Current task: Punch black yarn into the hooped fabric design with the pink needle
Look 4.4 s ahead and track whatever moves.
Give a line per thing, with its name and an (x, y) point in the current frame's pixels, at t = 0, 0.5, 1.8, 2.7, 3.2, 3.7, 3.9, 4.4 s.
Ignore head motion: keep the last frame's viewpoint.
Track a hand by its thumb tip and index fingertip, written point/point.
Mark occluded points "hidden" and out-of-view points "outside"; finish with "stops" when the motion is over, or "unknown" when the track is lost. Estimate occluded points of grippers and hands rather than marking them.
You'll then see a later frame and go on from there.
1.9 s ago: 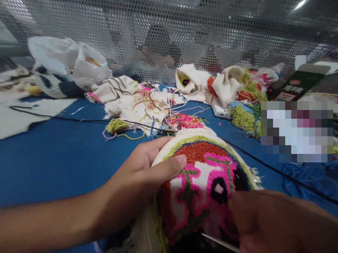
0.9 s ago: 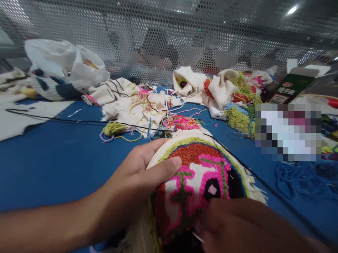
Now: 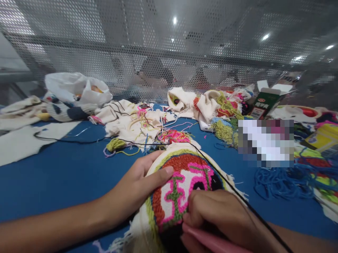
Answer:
embroidery hoop with colorful fabric design: (186, 202) (187, 204) (188, 204) (186, 204) (188, 210) stops
pink punch needle: (214, 242) (241, 237) (252, 222) (237, 214) (228, 214) (225, 213) (224, 212) (222, 211)
black yarn strand: (189, 144) (189, 145) (188, 144) (184, 148) (178, 140) (206, 104) hidden (226, 142)
left hand: (180, 167)/(183, 154) (180, 171)/(184, 159) (180, 169)/(184, 156) (177, 164)/(180, 153) (165, 131)/(162, 115) (200, 40)/(197, 61) outside/(286, 40) unknown
right hand: (189, 235)/(203, 243) (189, 218)/(208, 236) (194, 209)/(217, 229) (192, 207)/(210, 224) (197, 218)/(217, 228) (198, 217)/(222, 230) (196, 219)/(221, 231) (194, 214)/(216, 229)

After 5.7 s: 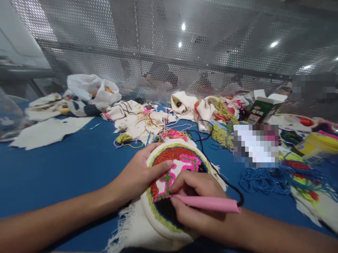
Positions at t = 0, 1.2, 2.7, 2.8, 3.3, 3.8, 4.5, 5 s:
embroidery hoop with colorful fabric design: (178, 188) (177, 188) (178, 184) (178, 185) (176, 185) (176, 187) (175, 186) (176, 182)
pink punch needle: (205, 203) (205, 201) (212, 208) (217, 209) (228, 200) (234, 193) (216, 197) (186, 176)
black yarn strand: (202, 148) (202, 145) (196, 146) (196, 148) (192, 144) (192, 144) (195, 143) (213, 136)
right hand: (174, 200)/(176, 202) (173, 201)/(179, 206) (177, 195)/(186, 207) (177, 195)/(187, 208) (184, 190)/(198, 205) (190, 187)/(201, 200) (179, 192)/(190, 206) (209, 198)/(201, 184)

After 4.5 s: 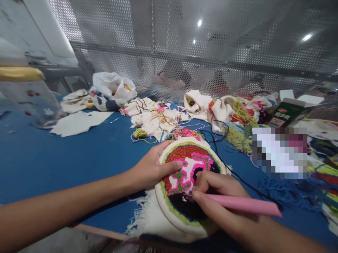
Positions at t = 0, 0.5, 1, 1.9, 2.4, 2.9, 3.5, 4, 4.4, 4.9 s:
embroidery hoop with colorful fabric design: (190, 185) (191, 181) (191, 171) (202, 173) (206, 180) stops
pink punch needle: (235, 202) (202, 177) (203, 171) (228, 180) (238, 199) (254, 187) (266, 186) (267, 184) (252, 215) (269, 193)
black yarn strand: (215, 144) (236, 139) (233, 139) (236, 141) (226, 137) (224, 138) (224, 138) (223, 138) (234, 153) (229, 142)
left hand: (188, 163)/(185, 147) (190, 160)/(187, 148) (191, 155)/(185, 144) (195, 150)/(194, 143) (206, 165)/(200, 144) (201, 167)/(196, 144) stops
right hand: (196, 191)/(207, 206) (228, 202)/(219, 187) unknown

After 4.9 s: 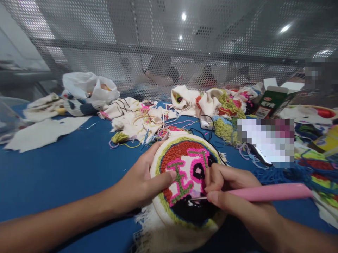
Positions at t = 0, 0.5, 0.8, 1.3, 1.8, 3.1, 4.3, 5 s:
pink punch needle: (259, 194) (261, 193) (223, 231) (263, 198) (235, 226) (263, 199) (242, 230) (263, 230)
black yarn strand: (210, 138) (209, 139) (217, 154) (209, 142) (218, 157) (211, 145) (222, 158) (220, 156)
right hand: (208, 189)/(222, 201) (209, 189)/(225, 204) (197, 209)/(206, 223) (211, 192)/(225, 205) (195, 210)/(204, 219) (213, 198)/(228, 204) (200, 212)/(209, 219) (205, 213)/(218, 220)

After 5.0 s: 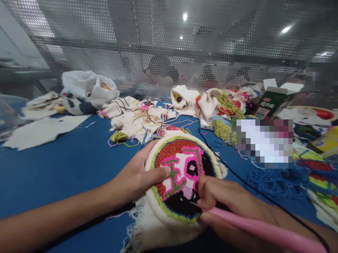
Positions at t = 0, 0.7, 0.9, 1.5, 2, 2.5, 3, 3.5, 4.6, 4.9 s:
embroidery hoop with colorful fabric design: (183, 181) (193, 187) (198, 184) (196, 189) (197, 189) (197, 189) (196, 189) (197, 189) (194, 189) (194, 188)
pink punch needle: (259, 229) (220, 239) (230, 233) (231, 220) (233, 222) (232, 221) (238, 222) (262, 203) (269, 210) (271, 219)
black yarn strand: (217, 155) (243, 185) (244, 184) (250, 191) (250, 189) (249, 189) (249, 190) (217, 145) stops
left hand: (177, 166)/(174, 143) (189, 157)/(189, 140) (193, 153)/(189, 142) (189, 171)/(185, 148) (189, 171)/(185, 151) (190, 171)/(185, 150) (189, 170)/(185, 149) (188, 170)/(184, 150) (185, 170)/(182, 150) (185, 168)/(181, 148)
right hand: (202, 212)/(214, 219) (189, 233)/(196, 233) (193, 218)/(196, 215) (186, 217)/(194, 217) (189, 218)/(193, 210) (192, 217)/(194, 212) (196, 210)/(204, 217) (211, 197)/(226, 211) (216, 204)/(231, 214) (211, 206)/(222, 219)

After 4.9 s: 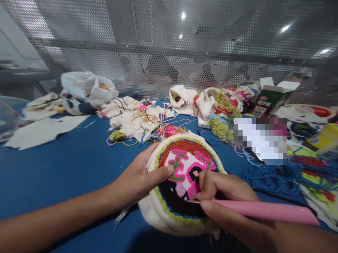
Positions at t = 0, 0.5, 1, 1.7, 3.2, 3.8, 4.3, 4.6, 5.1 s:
pink punch needle: (258, 210) (241, 212) (259, 206) (234, 227) (260, 193) (238, 214) (262, 199) (262, 200) (250, 214)
black yarn strand: (209, 141) (211, 141) (208, 142) (226, 177) (208, 140) (221, 166) (209, 144) (208, 144) (210, 147)
right hand: (203, 200)/(213, 211) (191, 210)/(197, 215) (206, 200)/(220, 213) (193, 206)/(201, 217) (207, 185)/(221, 200) (192, 199)/(200, 208) (205, 182)/(230, 206) (207, 185)/(232, 209) (194, 191)/(214, 212)

